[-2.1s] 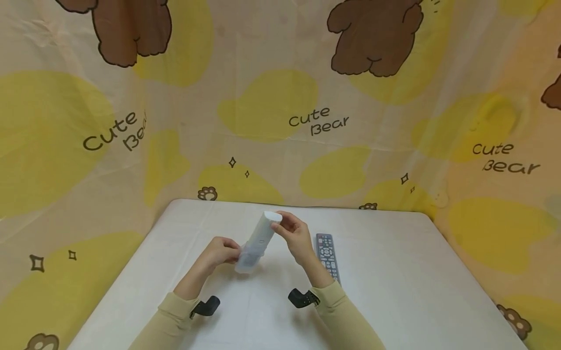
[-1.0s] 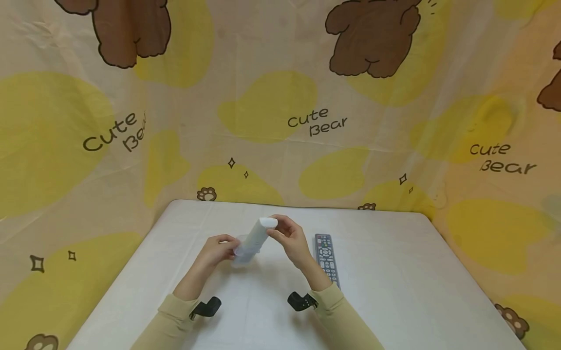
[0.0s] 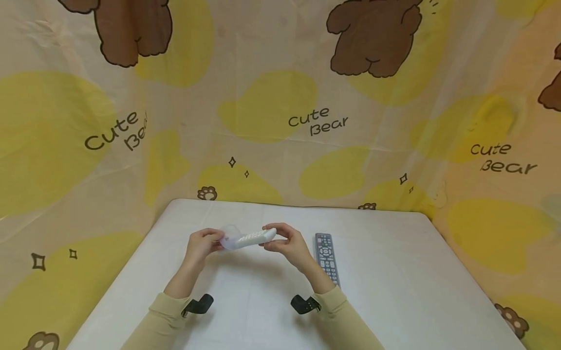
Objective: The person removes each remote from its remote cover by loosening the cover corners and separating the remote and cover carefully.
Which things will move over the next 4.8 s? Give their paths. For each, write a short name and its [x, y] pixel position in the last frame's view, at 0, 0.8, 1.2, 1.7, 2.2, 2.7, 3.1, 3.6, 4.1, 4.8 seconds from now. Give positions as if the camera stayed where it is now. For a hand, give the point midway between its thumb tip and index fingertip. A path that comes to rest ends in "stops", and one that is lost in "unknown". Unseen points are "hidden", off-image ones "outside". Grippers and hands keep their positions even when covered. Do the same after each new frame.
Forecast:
white remote control: [251, 239] [249, 244] [247, 251] [247, 252] stops
left hand: [219, 234] [216, 231] [216, 228] [216, 225] [216, 225] [215, 225] [213, 224] stops
right hand: [262, 237] [262, 243] [259, 258] [257, 263] [257, 266] stops

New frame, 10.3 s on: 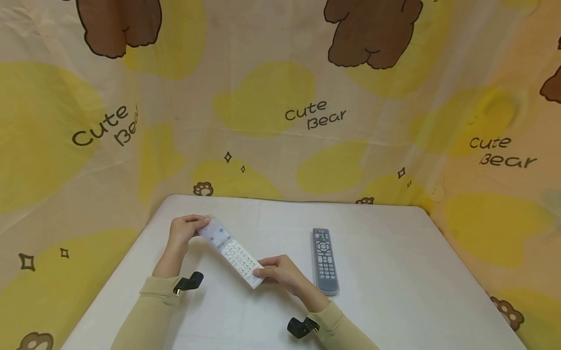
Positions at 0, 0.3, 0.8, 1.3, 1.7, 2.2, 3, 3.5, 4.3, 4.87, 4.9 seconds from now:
white remote control: [238, 258] [237, 259] [238, 259] [241, 261] [242, 262] [241, 262] [242, 263] [244, 264] [246, 263] stops
right hand: [249, 270] [249, 271] [251, 273] [253, 274] [253, 275] [253, 275] [254, 275] [257, 275] [259, 273] stops

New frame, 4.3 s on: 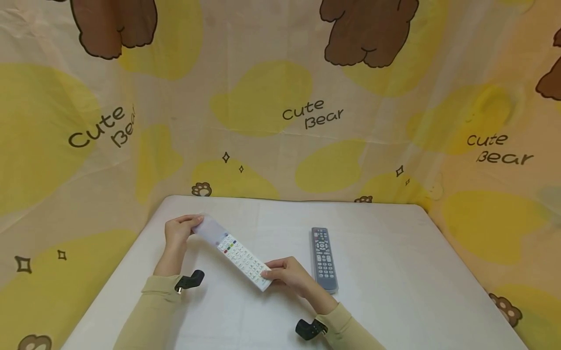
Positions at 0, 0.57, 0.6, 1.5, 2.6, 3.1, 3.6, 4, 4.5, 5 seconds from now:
white remote control: [245, 262] [247, 262] [249, 263] [257, 252] [249, 251] [249, 252] stops
short translucent remote cover: [209, 229] [209, 229] [207, 229] [206, 241] [214, 250] stops
left hand: [196, 217] [192, 218] [190, 218] [201, 224] [210, 234] [208, 237] [208, 239] [208, 238] [217, 221] [264, 225]
right hand: [258, 272] [261, 274] [261, 275] [261, 268] [255, 264] [253, 268] [248, 268] [246, 268] [272, 250] [313, 238]

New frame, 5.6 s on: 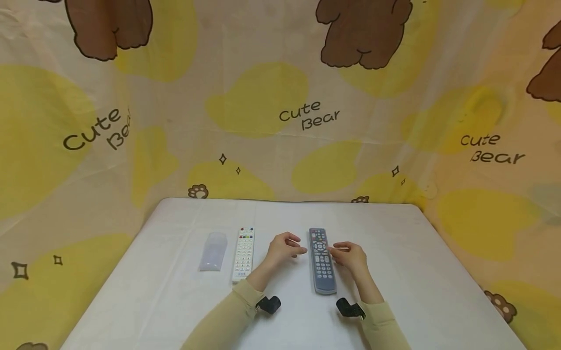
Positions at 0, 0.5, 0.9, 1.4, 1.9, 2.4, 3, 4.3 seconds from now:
black remote in translucent cover: [322, 261] [322, 261] [322, 260] [323, 255] [324, 246] [324, 235] [320, 241] [314, 249]
left hand: [299, 247] [311, 257] [312, 258] [311, 253] [313, 244] [313, 235] [306, 237] [302, 242]
right hand: [329, 249] [327, 256] [327, 256] [327, 251] [329, 241] [329, 235] [327, 241] [321, 243]

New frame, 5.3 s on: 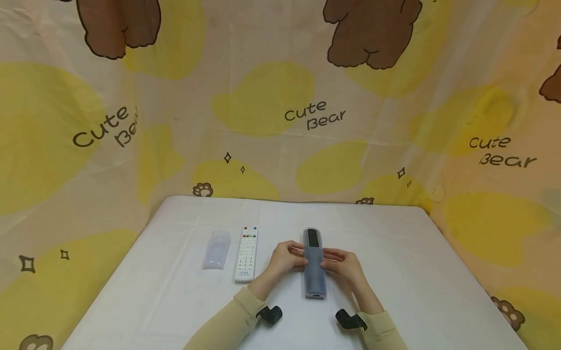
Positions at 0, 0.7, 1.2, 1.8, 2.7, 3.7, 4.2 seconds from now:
left hand: [303, 257] [302, 259] [301, 250] [302, 239] [303, 230] [307, 218] [309, 217]

